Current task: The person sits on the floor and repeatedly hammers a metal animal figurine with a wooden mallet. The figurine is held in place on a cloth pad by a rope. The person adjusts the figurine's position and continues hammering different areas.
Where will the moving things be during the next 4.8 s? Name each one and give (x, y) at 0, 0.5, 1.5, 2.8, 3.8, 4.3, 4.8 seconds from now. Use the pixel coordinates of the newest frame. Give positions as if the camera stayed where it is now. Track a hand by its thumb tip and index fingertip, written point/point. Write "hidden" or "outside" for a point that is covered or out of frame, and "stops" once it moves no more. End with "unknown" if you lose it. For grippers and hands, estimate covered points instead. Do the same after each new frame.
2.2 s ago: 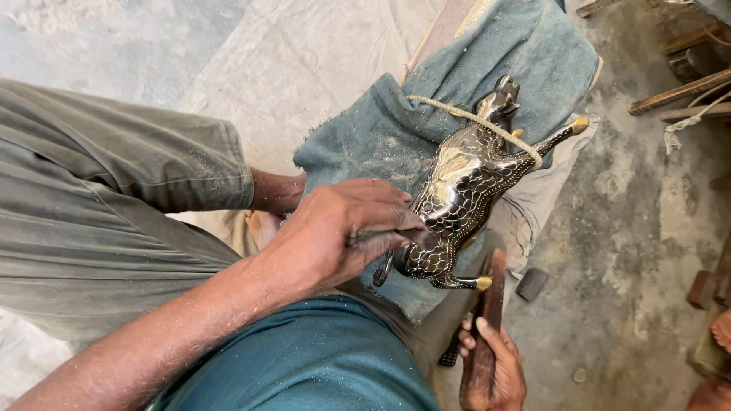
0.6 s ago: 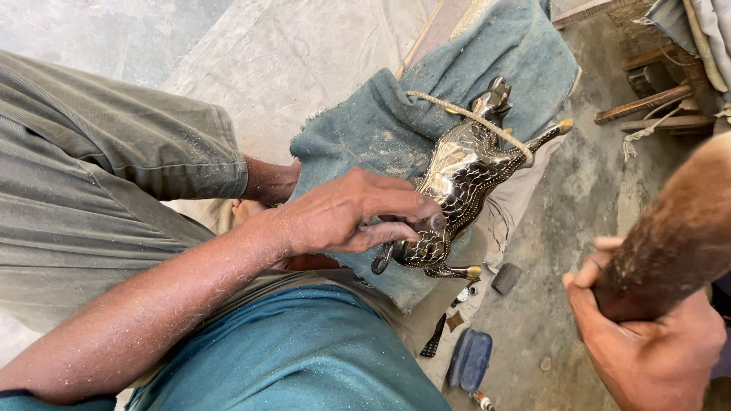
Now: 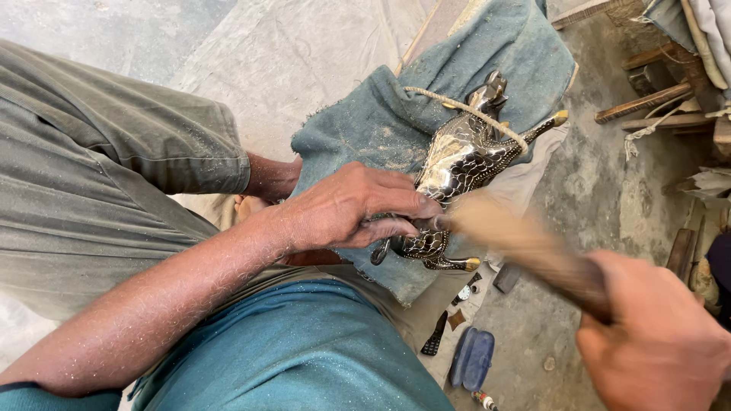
wooden mallet stick: (531, 251) (639, 236) (519, 252) (504, 245) (397, 250) (540, 301) (563, 254)
metal chisel: (432, 219) (431, 216) (421, 222) (409, 246) (371, 193) (377, 167) (419, 205)
left hand: (415, 239)/(439, 212) (413, 235)/(437, 206) (409, 240)/(429, 216) (418, 262)/(418, 246) (393, 200)/(387, 186) (384, 197)/(378, 177) (408, 222)/(409, 202)
right hand: (578, 284)/(605, 262) (558, 285)/(585, 255) (567, 298)/(576, 257) (454, 283)/(477, 252) (380, 255)/(401, 242) (493, 298)/(503, 282) (532, 300)/(558, 274)

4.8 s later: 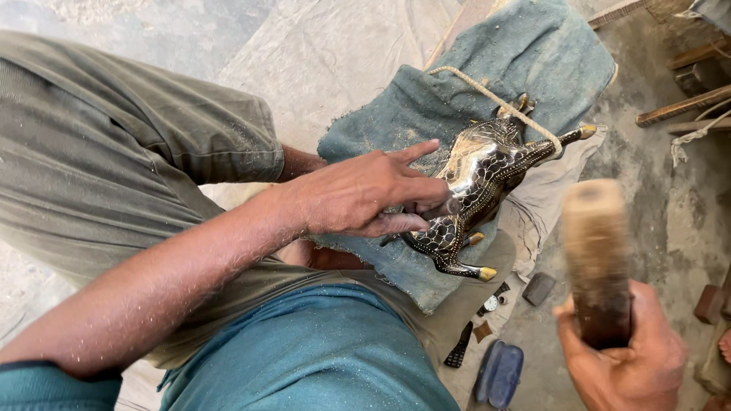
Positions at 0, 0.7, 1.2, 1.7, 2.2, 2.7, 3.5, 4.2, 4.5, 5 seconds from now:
wooden mallet stick: (597, 265) (614, 257) (564, 243) (628, 214) (495, 128) (437, 152) (444, 172) (471, 226) (469, 225) (512, 320)
metal chisel: (440, 209) (442, 215) (442, 213) (377, 149) (379, 233) (319, 187) (343, 265) (360, 323) (342, 265) hidden
engraved metal animal figurine: (474, 183) (474, 183) (474, 183) (474, 183) (474, 183) (394, 166) (417, 153) (418, 211) (399, 212) (425, 237)
left hand: (428, 227)/(429, 206) (429, 239)/(441, 213) (426, 239)/(442, 218) (392, 180)/(390, 163) (384, 256)/(365, 251) (350, 172)/(347, 137) (380, 141)/(400, 101) (408, 306)/(401, 275) (382, 293)/(411, 244) (404, 210)/(469, 227)
right hand: (563, 313)/(592, 286) (611, 312)/(633, 266) (599, 297)/(618, 248) (552, 273)/(581, 235) (529, 168)/(539, 149) (453, 200)/(464, 176) (394, 251)/(409, 210) (433, 237)/(442, 219) (432, 238)/(442, 221) (473, 316)/(495, 298)

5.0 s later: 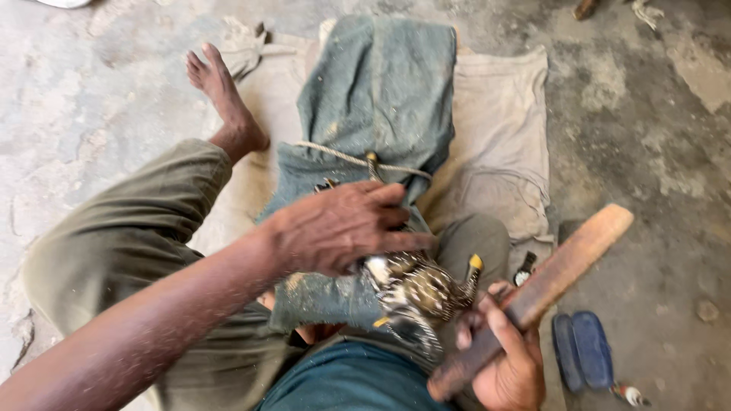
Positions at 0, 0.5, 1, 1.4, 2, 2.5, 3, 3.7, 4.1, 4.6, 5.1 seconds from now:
wooden mallet stick: (535, 299) (520, 203) (485, 217) (476, 282) (497, 261) (594, 206) (533, 146) (562, 174) (521, 222) (593, 191) (517, 226)
metal chisel: hidden hidden hidden (296, 260) (376, 199) (396, 189) (404, 187) (423, 195) (427, 201) (433, 203) (436, 206)
engraved metal animal figurine: (394, 268) (370, 262) (324, 218) (328, 225) (333, 200) stops
left hand: (369, 251)/(434, 235) (360, 262)/(391, 228) (304, 255)/(347, 198) (317, 263)/(346, 217) (388, 225)/(381, 220) (402, 220)/(391, 192) (405, 221)/(406, 176) (416, 225)/(430, 181) (415, 231)/(423, 193) (417, 234)/(430, 196) (417, 235)/(431, 194)
right hand: (492, 315)/(507, 284) (462, 244)/(481, 222) (452, 239)/(459, 224) (459, 280)/(463, 270) (481, 282)/(484, 250) (537, 270)/(551, 233) (546, 225)/(547, 160) (558, 248)/(568, 215) (549, 268)/(550, 227) (545, 271)/(549, 245) (550, 278)/(545, 246)

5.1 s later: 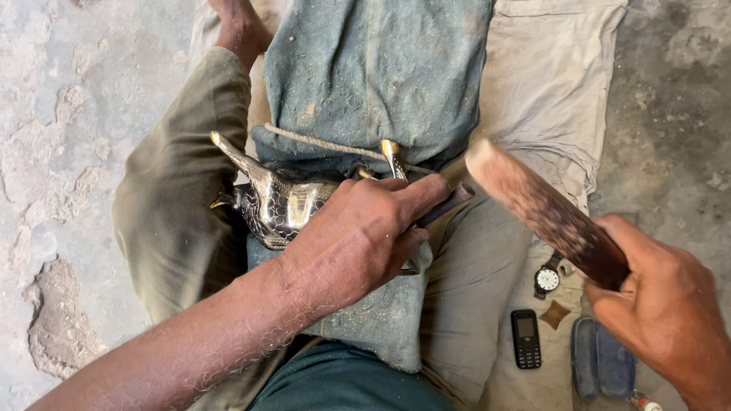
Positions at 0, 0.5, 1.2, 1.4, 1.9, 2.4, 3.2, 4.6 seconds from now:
wooden mallet stick: (548, 217) (598, 228) (638, 237) (706, 240) outside (571, 243) (577, 246) (540, 259)
metal chisel: (445, 207) (456, 221) (466, 222) (469, 234) (472, 236) (438, 236) (390, 236) (456, 203)
left hand: (420, 240)/(441, 191) (422, 255)/(455, 201) (443, 256)/(477, 206) (441, 261)/(472, 217) (445, 262)/(474, 218) (428, 265)/(436, 233) (407, 264)/(382, 246) (432, 231)/(461, 188)
right hand: (579, 283)/(580, 244) (580, 274)/(595, 237) (604, 295)/(629, 252) (618, 289)/(641, 248) (663, 296)/(687, 278) (661, 270)/(666, 206) (666, 297)/(644, 223) (495, 306)/(521, 268)

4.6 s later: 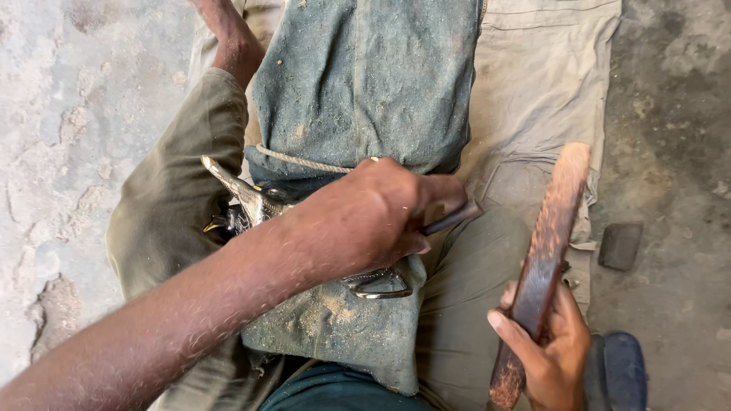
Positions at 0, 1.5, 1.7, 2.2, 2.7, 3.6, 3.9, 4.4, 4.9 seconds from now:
wooden mallet stick: (541, 272) (529, 309) (559, 271) (538, 177) (534, 193) (641, 165) (662, 203) (722, 222) outside
metal chisel: (451, 218) (429, 191) (390, 196) (390, 200) (406, 207) (437, 225) (446, 225) (452, 233) (460, 230)
left hand: (428, 247)/(457, 203) (417, 219)/(429, 182) (400, 236)/(378, 204) (397, 232)/(390, 186) (405, 240)/(403, 199) (421, 256)/(437, 210) (431, 255)/(449, 213) (440, 265)/(455, 212) (442, 263)/(459, 207)
right hand: (497, 321)/(522, 281) (485, 337)/(500, 307) (508, 317)/(522, 284) (613, 231)/(579, 177) (614, 249)/(588, 202) (598, 269)/(612, 227) (632, 294)/(637, 246) (646, 292)/(657, 253) (664, 290)/(680, 260)

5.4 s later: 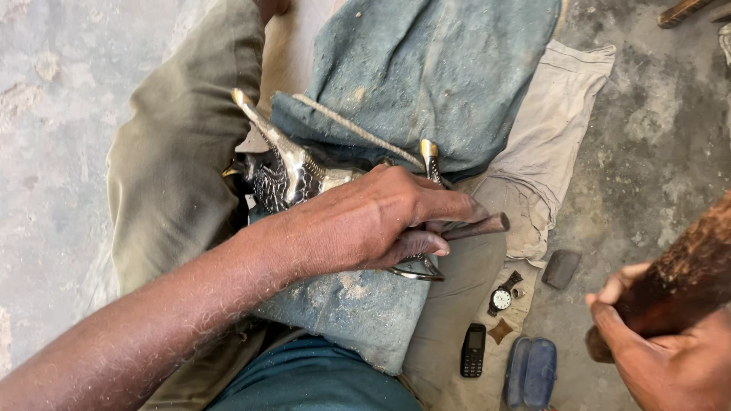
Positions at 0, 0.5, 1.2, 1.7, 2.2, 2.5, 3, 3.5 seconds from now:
wooden mallet stick: (674, 280) (650, 233) (667, 228) (685, 319) (600, 243) (686, 232) (693, 272) (620, 248)
metal chisel: (475, 228) (475, 224) (469, 232) (469, 226) (464, 222) (463, 230) stops
left hand: (458, 257)/(490, 207) (447, 254)/(484, 210) (443, 260)/(480, 214) (448, 257)/(483, 214) (439, 257)/(468, 208) (436, 261)/(469, 218) (440, 261)/(469, 213) (438, 260)/(454, 219)
right hand: (597, 298)/(612, 268) (604, 310)/(620, 278) (619, 301)/(635, 280) (625, 305)/(653, 281) (607, 308)/(611, 271) (617, 306)/(631, 277) (617, 299)/(634, 266) (633, 302)/(643, 269)

